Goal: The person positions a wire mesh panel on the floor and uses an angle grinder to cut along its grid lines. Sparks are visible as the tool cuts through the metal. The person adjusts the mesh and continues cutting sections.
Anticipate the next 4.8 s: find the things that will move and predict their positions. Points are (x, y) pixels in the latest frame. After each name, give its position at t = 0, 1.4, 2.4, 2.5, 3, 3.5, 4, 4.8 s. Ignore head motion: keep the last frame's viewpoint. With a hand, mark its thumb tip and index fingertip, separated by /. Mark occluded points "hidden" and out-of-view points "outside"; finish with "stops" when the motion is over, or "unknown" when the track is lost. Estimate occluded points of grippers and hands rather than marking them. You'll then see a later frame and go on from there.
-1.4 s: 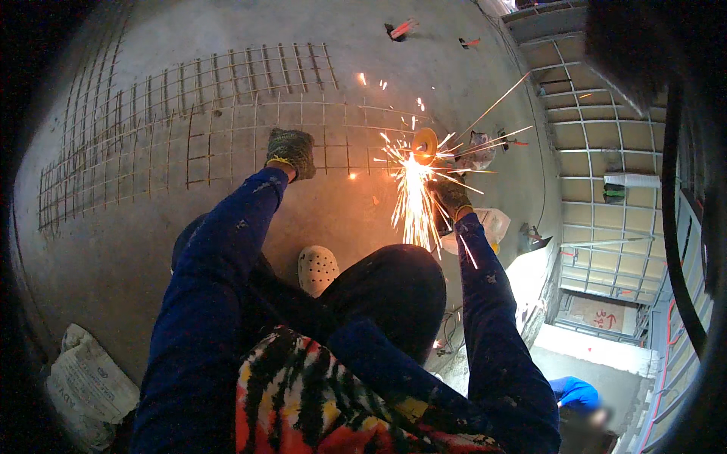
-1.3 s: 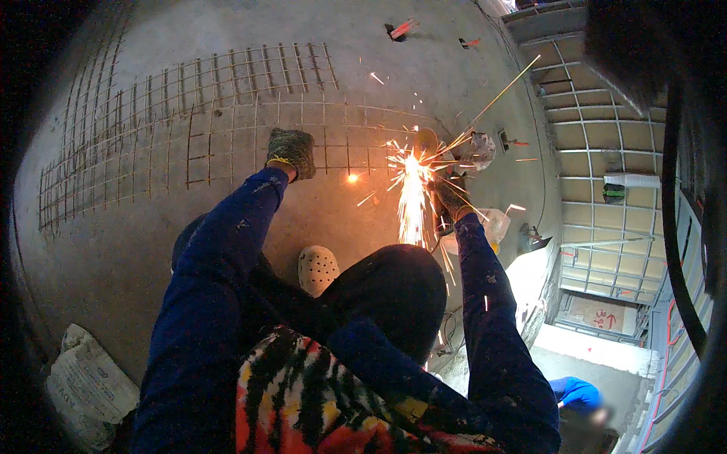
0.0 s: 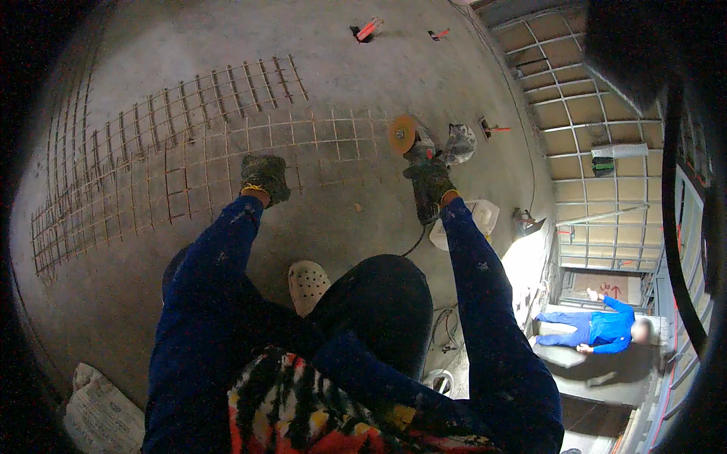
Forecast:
right hand: (410, 176)/(409, 170) (405, 176)/(405, 160) (403, 174)/(410, 165) (401, 170)/(408, 163) (407, 168)/(410, 159) (409, 166)/(409, 161) (408, 164)/(410, 154) (412, 160)/(414, 150)

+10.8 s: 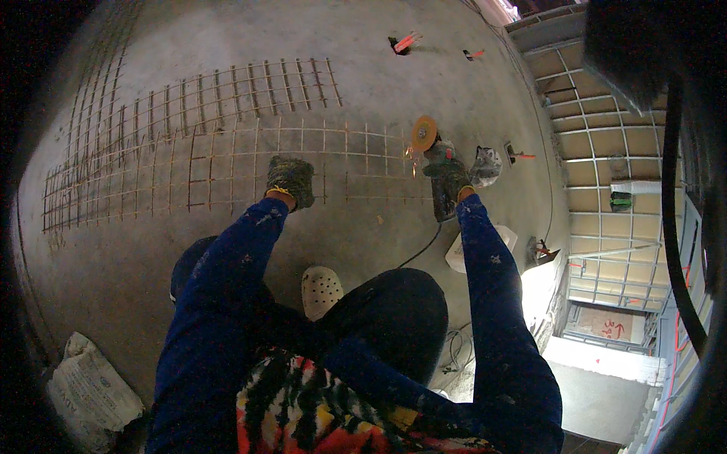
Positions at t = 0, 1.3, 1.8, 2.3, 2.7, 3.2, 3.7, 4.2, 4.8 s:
right hand: (428, 181)/(429, 168) (428, 172)/(433, 162) (429, 170)/(433, 164) (430, 166)/(433, 163) (431, 164)/(434, 161) (428, 165)/(434, 161) (430, 169)/(432, 166) stops

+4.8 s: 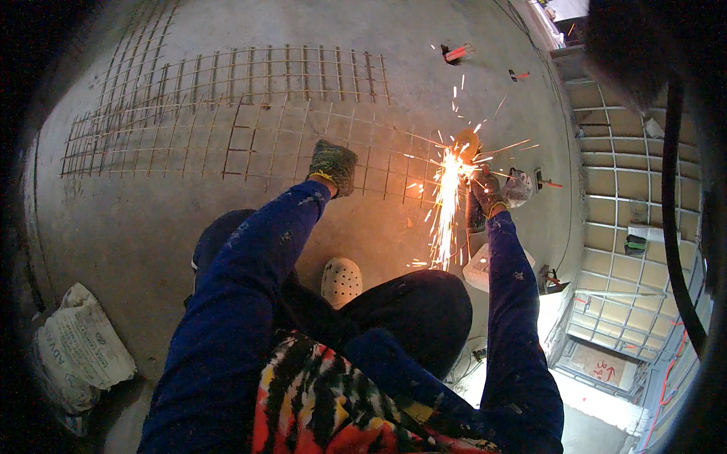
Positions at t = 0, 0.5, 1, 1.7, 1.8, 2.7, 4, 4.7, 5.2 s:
angle grinder with orange disc: (477, 174) (478, 175) (477, 174) (475, 174) (475, 175) (475, 175) (477, 176) (495, 179) (461, 201)
long wire mesh panel: (275, 142) (274, 141) (275, 141) (274, 141) (274, 141) (273, 141) (272, 140) (277, 142) (296, 151)
left hand: (344, 184)/(346, 166) (345, 186)/(346, 167) (345, 185)/(347, 166) (344, 185)/(346, 167) (344, 185)/(346, 167) (344, 181)/(346, 169) (344, 180)/(347, 171) (341, 191)/(340, 159) (450, 253)/(446, 247)
right hand: (468, 184)/(470, 173) (464, 182)/(470, 180) (464, 182)/(468, 174) (470, 177)/(468, 177) (469, 180)/(469, 172) (468, 183)/(472, 175) (468, 181)/(469, 173) (487, 193)/(484, 190) (440, 210)/(449, 195)

